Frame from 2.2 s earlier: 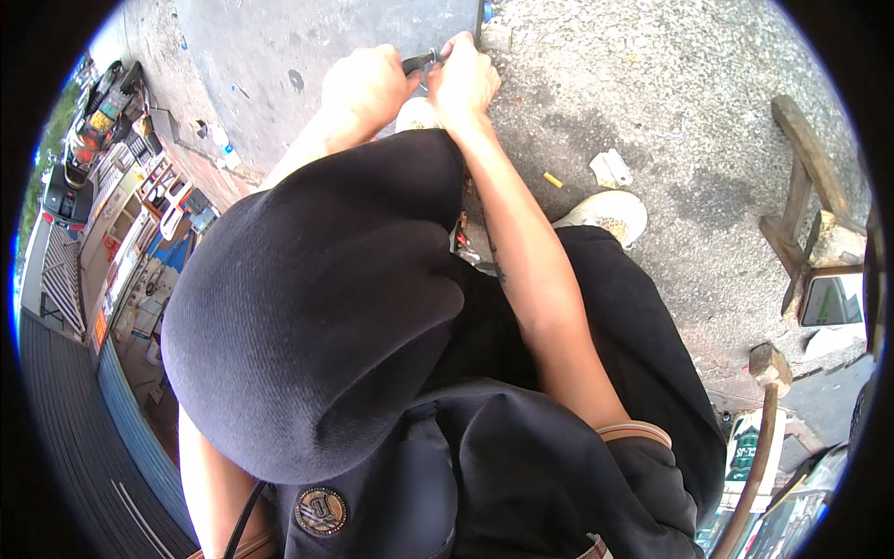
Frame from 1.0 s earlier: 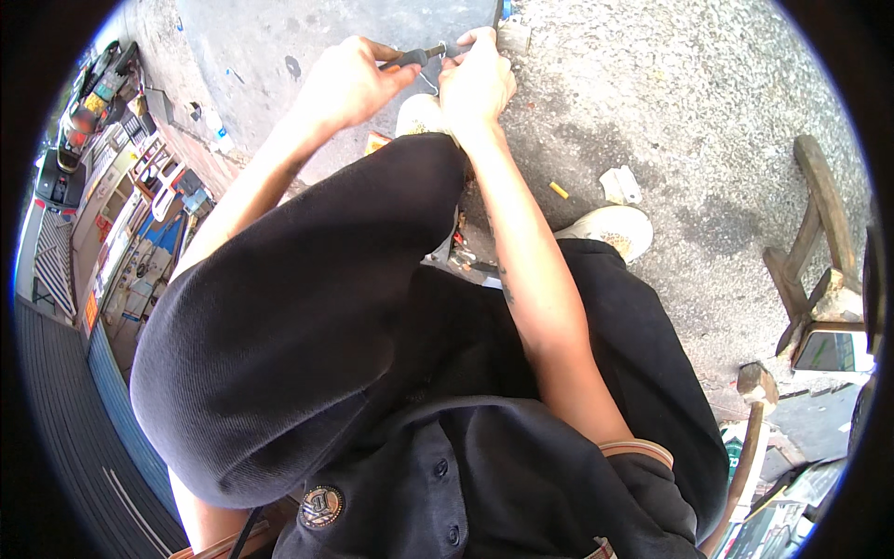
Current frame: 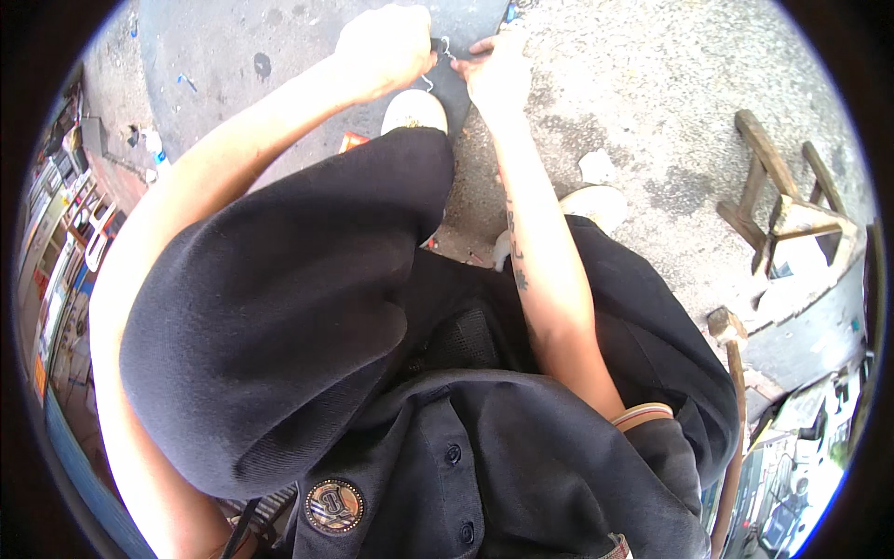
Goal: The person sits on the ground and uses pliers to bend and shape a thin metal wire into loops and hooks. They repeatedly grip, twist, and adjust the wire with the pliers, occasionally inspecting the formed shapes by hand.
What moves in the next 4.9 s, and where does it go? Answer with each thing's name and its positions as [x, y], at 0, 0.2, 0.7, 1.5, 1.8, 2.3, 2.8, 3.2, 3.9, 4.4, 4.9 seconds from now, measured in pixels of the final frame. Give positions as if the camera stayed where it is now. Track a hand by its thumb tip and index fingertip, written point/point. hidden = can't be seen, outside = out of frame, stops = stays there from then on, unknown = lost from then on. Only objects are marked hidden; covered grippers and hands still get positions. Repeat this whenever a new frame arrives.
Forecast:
orange and black pliers: [433, 46] [466, 53] [429, 74] [444, 69] [450, 69] [458, 59] [463, 54] [455, 51] [430, 41] [397, 50] [409, 50]
left hand: [418, 55]/[395, 52] [445, 45]/[425, 44] [423, 60]/[442, 67] [433, 60]/[435, 67] [433, 58]/[435, 64] [435, 48]/[436, 61] [436, 50]/[435, 57] [439, 43]/[435, 57] [418, 45]/[422, 54] [380, 60]/[397, 54] [401, 61]/[422, 52]
right hand: [460, 60]/[478, 44] [448, 54]/[471, 28] [429, 49]/[415, 60] [436, 60]/[425, 71] [441, 55]/[436, 70] [449, 51]/[446, 58] [458, 60]/[461, 69] [461, 59]/[466, 64] [483, 42]/[494, 46] [466, 43]/[478, 44] [456, 51]/[465, 52]

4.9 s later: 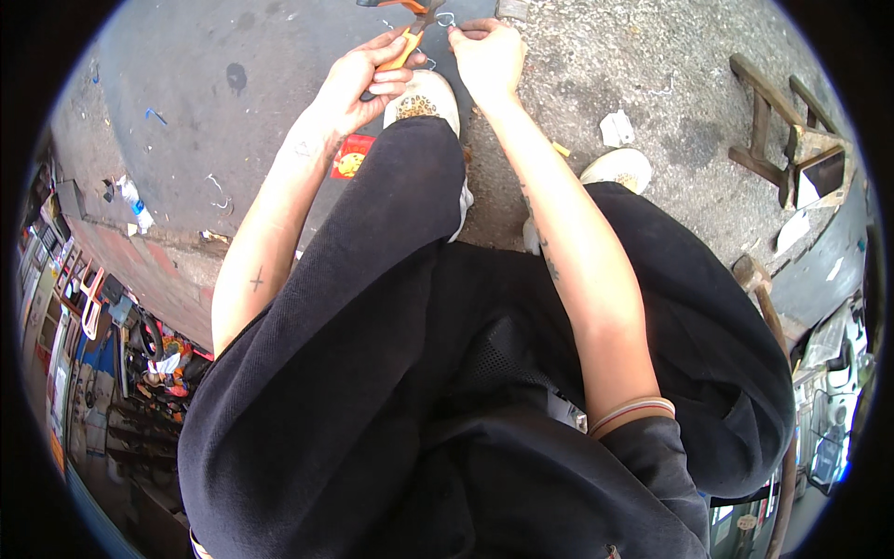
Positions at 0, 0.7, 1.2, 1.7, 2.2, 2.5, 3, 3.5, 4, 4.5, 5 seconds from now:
orange and black pliers: [404, 28] [411, 43] [409, 48] [449, 57] [443, 57] [438, 52] [433, 59] [430, 57] [428, 35] stops
thin looped metal wire: [446, 20] [447, 26] [447, 20] [441, 23] [437, 28] [431, 24] [433, 24] [432, 23] [421, 10] stops
left hand: [399, 39]/[417, 30] [406, 51]/[420, 40] [399, 63]/[413, 45] [427, 60]/[436, 46] [422, 60]/[432, 49] [418, 60]/[425, 45] [415, 69]/[422, 56] [417, 67]/[422, 51] [416, 35]/[438, 42] [422, 45]/[434, 51] [420, 45]/[422, 51]
right hand: [451, 28]/[460, 29] [450, 34]/[457, 34] [452, 15]/[473, 18] [466, 42]/[475, 19] [485, 27]/[507, 32] [448, 36]/[470, 44] [437, 61]/[465, 50] [436, 58]/[448, 51] [445, 15]/[436, 34] [437, 19]/[434, 42] [440, 30]/[437, 42]

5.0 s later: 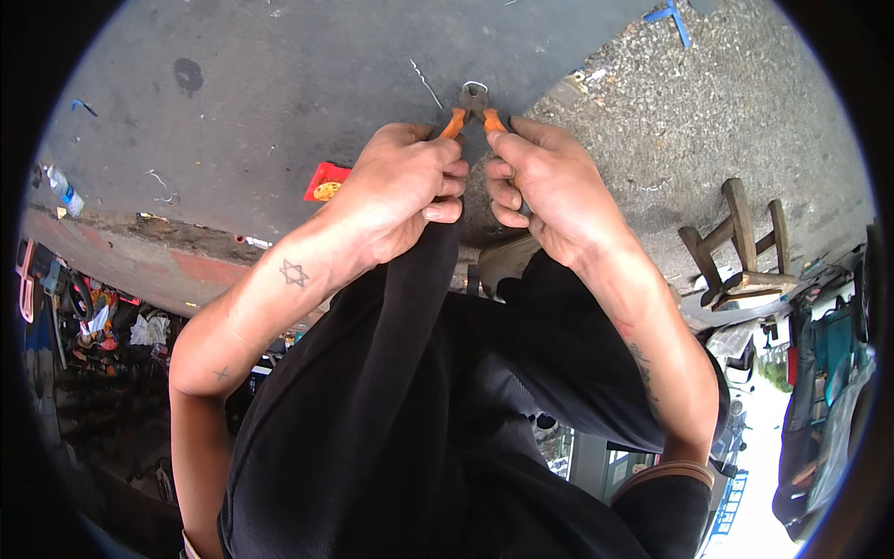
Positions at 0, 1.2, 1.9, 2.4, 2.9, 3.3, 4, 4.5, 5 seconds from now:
orange and black pliers: [475, 123] [480, 120] [484, 98] [503, 99] hidden hidden hidden hidden hidden
left hand: [461, 145]/[459, 147] [471, 97]/[469, 130] [455, 102]/[454, 119] [429, 137]/[416, 118] [446, 137]/[434, 124] [435, 120]/[427, 117] [433, 123]/[419, 118] [433, 142]/[422, 143] [428, 138]/[420, 116]
right hand: [492, 137]/[480, 141] [490, 105]/[490, 128] [487, 90]/[489, 101] [469, 84]/[463, 96] [441, 96]/[445, 94] [470, 120]/[475, 112] [459, 108]/[464, 108] [477, 123]/[477, 117] [464, 124]/[475, 98]

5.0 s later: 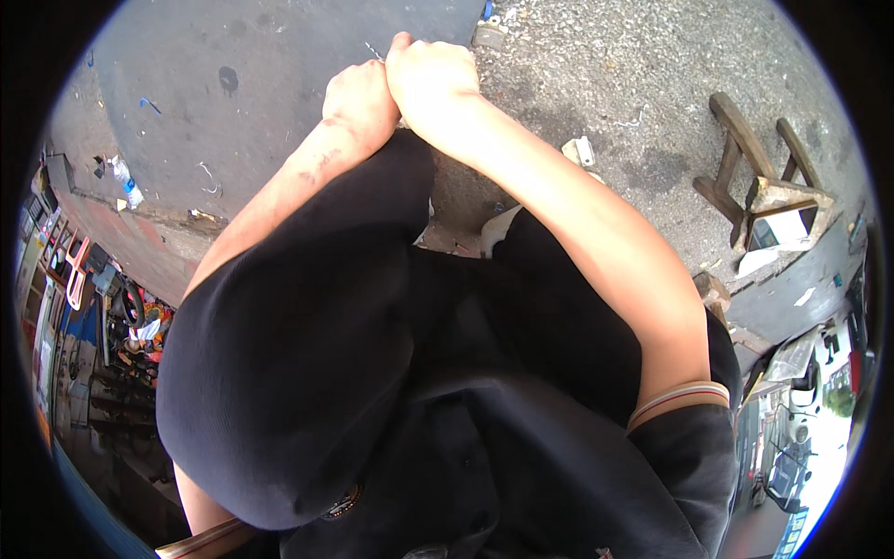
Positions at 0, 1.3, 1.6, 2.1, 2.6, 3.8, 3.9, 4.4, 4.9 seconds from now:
thin looped metal wire: hidden hidden hidden hidden hidden [324, 71] [327, 79] [299, 84] [323, 57]
left hand: [387, 96]/[383, 84] [382, 59]/[378, 63] [384, 61]/[381, 65] [388, 61]/[385, 62] [384, 56]/[381, 60] [356, 118]/[347, 132] [360, 124]/[355, 131] [343, 109]/[334, 125] [355, 97]/[348, 109]
right hand: [405, 74]/[415, 58] [452, 61]/[444, 60] [458, 69]/[447, 68] [413, 84]/[433, 74] [399, 46]/[419, 39] [339, 80]/[312, 41] [344, 77]/[314, 30] [305, 136]/[268, 79] [318, 102]/[297, 52]

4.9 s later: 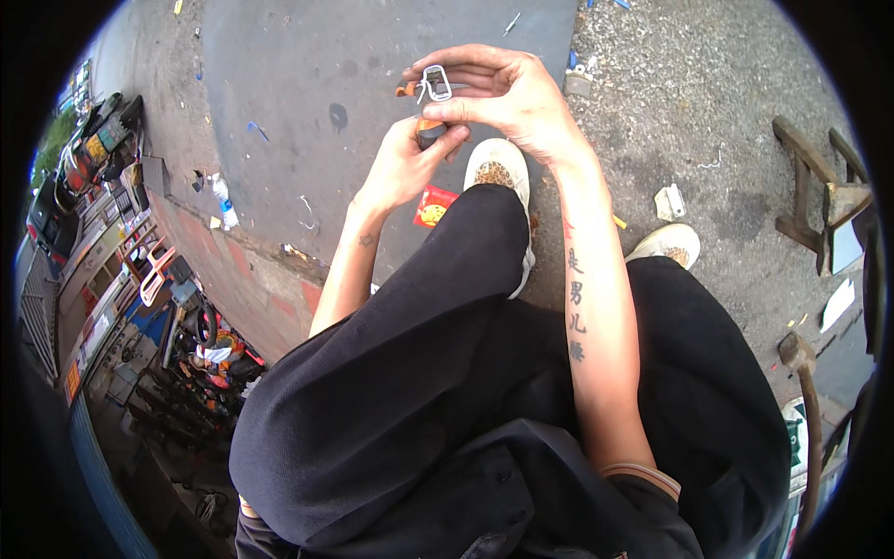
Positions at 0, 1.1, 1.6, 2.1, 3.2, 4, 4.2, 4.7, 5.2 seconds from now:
orange and black pliers: [426, 117] [521, 108] [514, 129] [512, 130] [506, 114] [488, 128] stops
thin looped metal wire: [436, 82] [507, 64] [499, 91] [493, 91] [487, 74] [483, 79] stops
left hand: [463, 130]/[455, 143] [542, 115]/[528, 140] [533, 133]/[518, 156] [522, 137]/[501, 158] [514, 132]/[517, 135] [511, 138]/[513, 141] stops
right hand: [433, 111]/[415, 67] [543, 109]/[551, 84] [530, 131]/[549, 88] [516, 130]/[545, 88] [463, 115]/[495, 77] [457, 100]/[470, 78] [461, 102]/[473, 76] stops

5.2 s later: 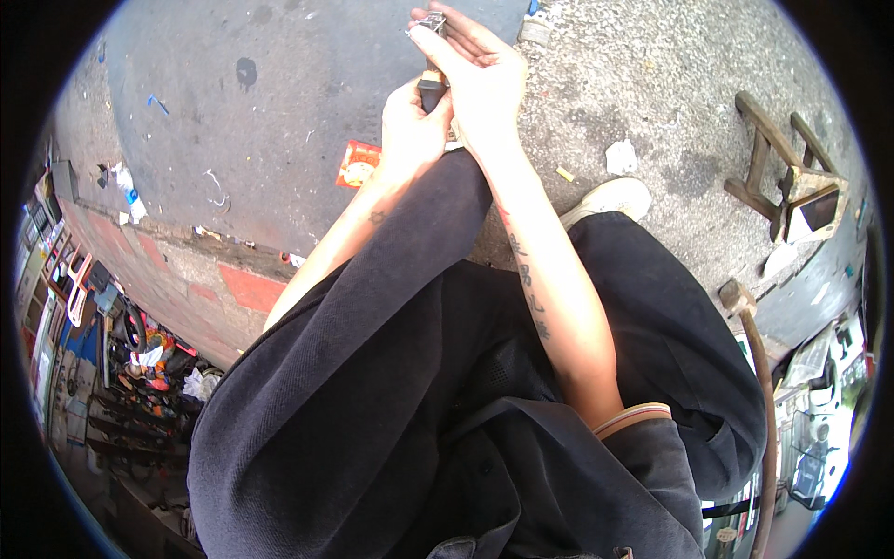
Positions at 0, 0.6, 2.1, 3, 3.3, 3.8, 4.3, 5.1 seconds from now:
orange and black pliers: [432, 77] [430, 76] [475, 78] [451, 72] [452, 68] [454, 67] [459, 71] [467, 93]
thin looped metal wire: [430, 21] [429, 20] [463, 33] [431, 31] [430, 30] [436, 31] [452, 29] [470, 95]
left hand: [455, 86]/[456, 91] [451, 90]/[455, 95] [494, 92]/[481, 117] [471, 87]/[448, 106] [467, 88]/[448, 102] [465, 86]/[438, 99] [470, 92]/[443, 112] [474, 122]/[459, 119]
right hand: [407, 47]/[421, 19] [401, 50]/[419, 20] [477, 74]/[504, 33] [442, 64]/[472, 23] [439, 63]/[468, 24] [438, 67]/[463, 24] [445, 69]/[473, 26] [449, 24]/[475, 54]

